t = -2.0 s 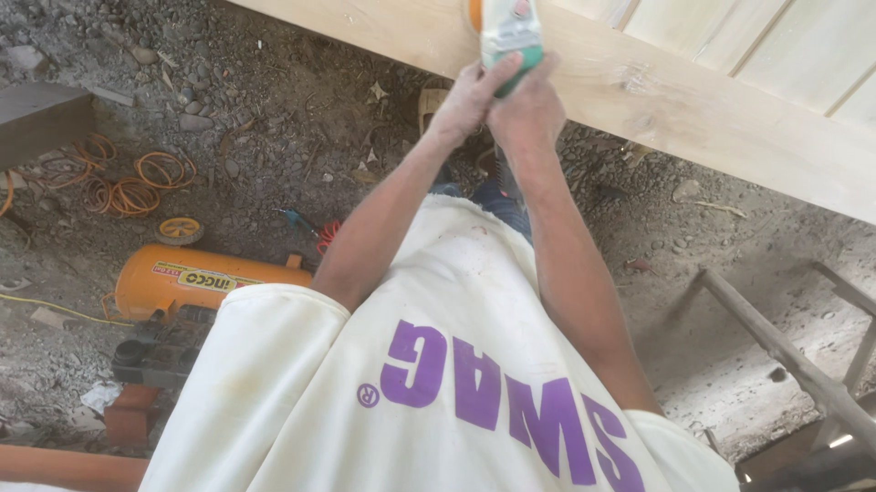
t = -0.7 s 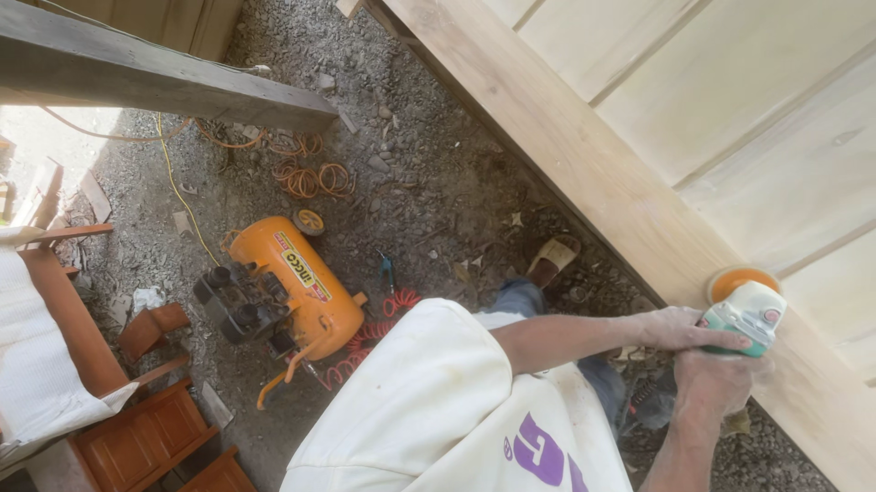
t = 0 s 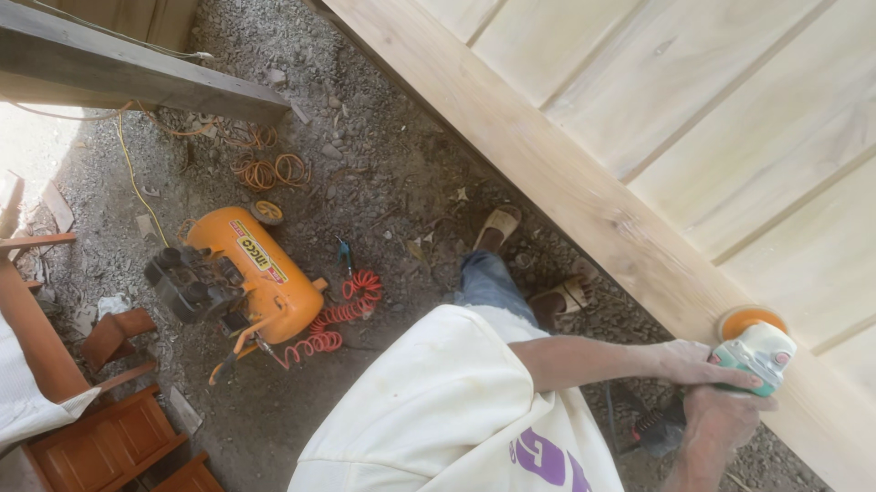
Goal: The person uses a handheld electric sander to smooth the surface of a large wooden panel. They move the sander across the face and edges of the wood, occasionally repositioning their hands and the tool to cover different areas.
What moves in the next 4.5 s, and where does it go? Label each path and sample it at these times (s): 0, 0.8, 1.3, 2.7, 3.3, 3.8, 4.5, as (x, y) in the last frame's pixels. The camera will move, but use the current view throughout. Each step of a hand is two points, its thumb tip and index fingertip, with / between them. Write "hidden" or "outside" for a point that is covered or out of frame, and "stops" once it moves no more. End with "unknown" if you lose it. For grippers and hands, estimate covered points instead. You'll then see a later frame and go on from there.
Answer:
green and white electric sander with orange disc: (736, 376) (763, 405) (751, 410) (546, 197) (633, 289) (490, 138) (612, 240)
left hand: (753, 391)/(733, 372) (633, 252)/(621, 201) (600, 252)/(590, 206) (549, 198)/(557, 207) (637, 281)/(635, 287) (491, 131)/(508, 146) (612, 232)/(618, 242)
right hand: (708, 357)/(764, 403) (738, 389)/(784, 419) (721, 400)/(790, 435) (538, 208)/(578, 205) (613, 271)/(655, 298) (488, 158)/(516, 152) (597, 234)/(636, 248)

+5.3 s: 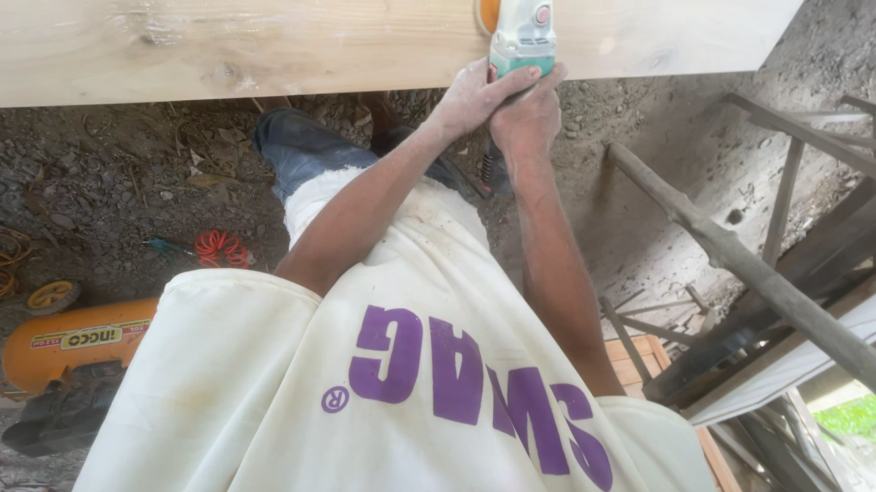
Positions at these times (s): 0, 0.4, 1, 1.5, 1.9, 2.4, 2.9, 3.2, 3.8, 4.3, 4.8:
green and white electric sander with orange disc: (521, 71) (588, 76) (700, 97) (649, 115) (588, 109) (676, 70) (679, 76) (729, 81) (715, 91) (703, 85) (700, 93)
left hand: (531, 75)/(526, 69) (607, 79)/(589, 75) (606, 93)/(598, 60) (287, 7)/outside outside outside outside outside outside outside outside
right hand: (495, 70)/(545, 68) (567, 69)/(610, 70) (668, 102)/(708, 89) (625, 114)/(675, 104) (564, 112)/(615, 94) (647, 78)/(695, 69) (649, 82)/(700, 73) (718, 76)/(760, 66) (689, 96)/(733, 92) (685, 88)/(727, 82) (715, 74)/(738, 72)

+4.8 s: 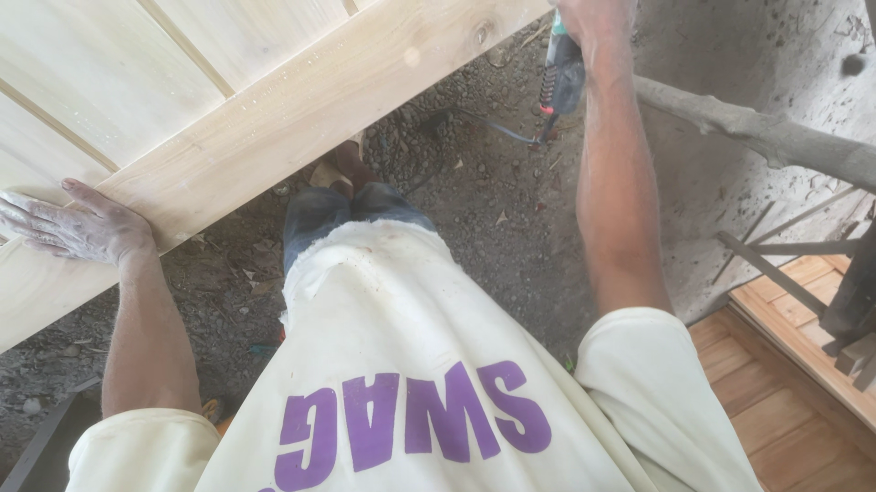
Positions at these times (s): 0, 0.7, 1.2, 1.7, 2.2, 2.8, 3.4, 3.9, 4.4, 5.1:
green and white electric sander with orange disc: (572, 25) (439, 100) (594, 40) (347, 141) (133, 284) (274, 206) (109, 304) (121, 308) (252, 246) (465, 117)
left hand: (66, 180)/(8, 199) (237, 154)/(161, 140) (359, 190)/(323, 141) (306, 205)/(319, 178) (116, 308)/(160, 263) (252, 228)/(287, 197) (78, 333)/(121, 287) (98, 330)/(132, 289) (231, 260)/(261, 227) (463, 120)/(470, 105)
right hand: outside (426, 117)/(475, 75) (562, 45)/(615, 11) (329, 156)/(366, 115) (157, 290)/(144, 260) (260, 210)/(292, 184) (126, 310)/(125, 277) (140, 324)/(127, 286) (245, 265)/(265, 231) (441, 126)/(484, 101)

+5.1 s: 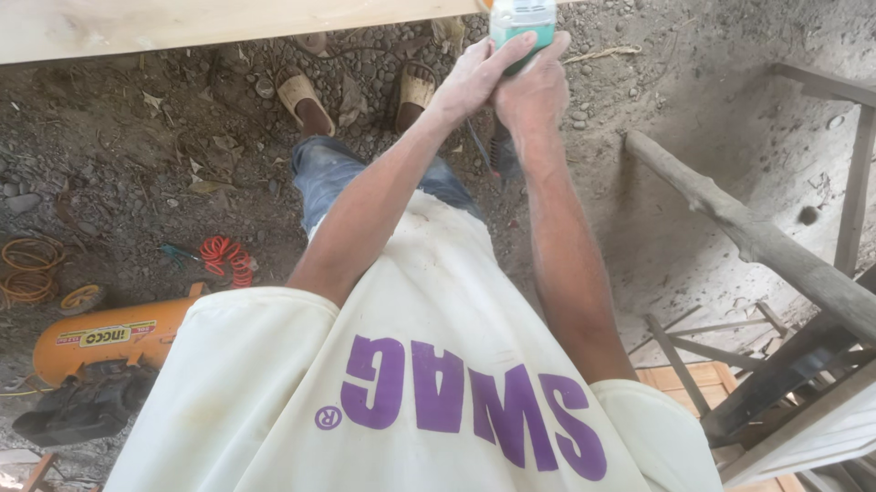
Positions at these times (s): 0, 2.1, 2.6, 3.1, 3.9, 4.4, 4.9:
green and white electric sander with orange disc: (520, 48) (690, 38) (582, 44) (667, 27) (154, 85) (375, 63) (201, 52)
right hand: (492, 46)/(545, 41) (667, 39)/(698, 21) (564, 54)/(626, 20) (641, 31)/(688, 3) (174, 94)/(192, 63) (357, 64)/(404, 54) (209, 60)/(242, 45)

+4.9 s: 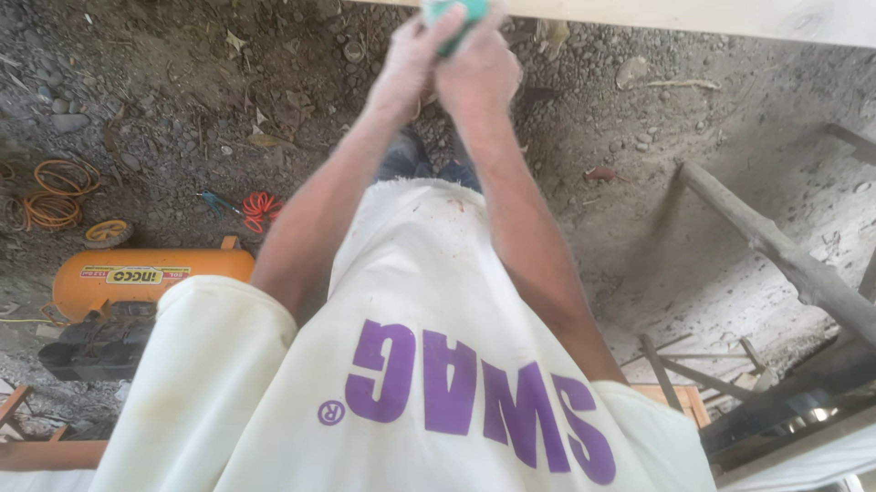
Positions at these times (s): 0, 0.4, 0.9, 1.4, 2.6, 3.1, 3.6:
green and white electric sander with orange disc: (456, 21) (422, 23) (617, 54) (640, 56) (567, 50) (656, 50) (533, 48)
left hand: (456, 17)/(463, 19) (420, 12)/(437, 16) (632, 55)/(604, 60) (661, 52)/(628, 53) (573, 48)/(566, 35) (669, 52)/(635, 52) (544, 46)/(542, 37)
right hand: (448, 29)/(484, 21) (418, 28)/(454, 18) (593, 50)/(643, 54) (614, 46)/(663, 53) (542, 51)/(596, 44) (626, 45)/(678, 49) (530, 49)/(574, 37)

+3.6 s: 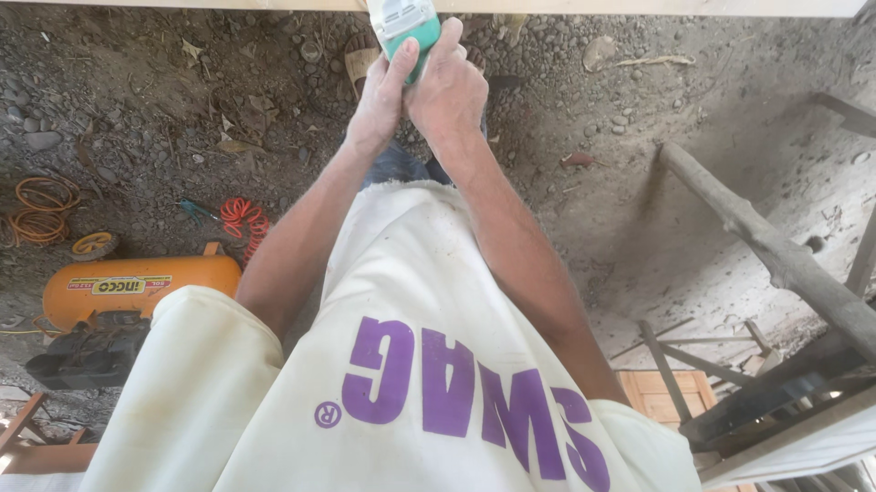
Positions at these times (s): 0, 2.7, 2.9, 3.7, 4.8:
green and white electric sander with orange disc: (415, 48) (593, 45) (715, 55) (665, 28) outside
right hand: (414, 49)/(456, 34) (560, 58)/(635, 23) (681, 72)/(757, 36) (641, 42)/(704, 7) (362, 10)/outside

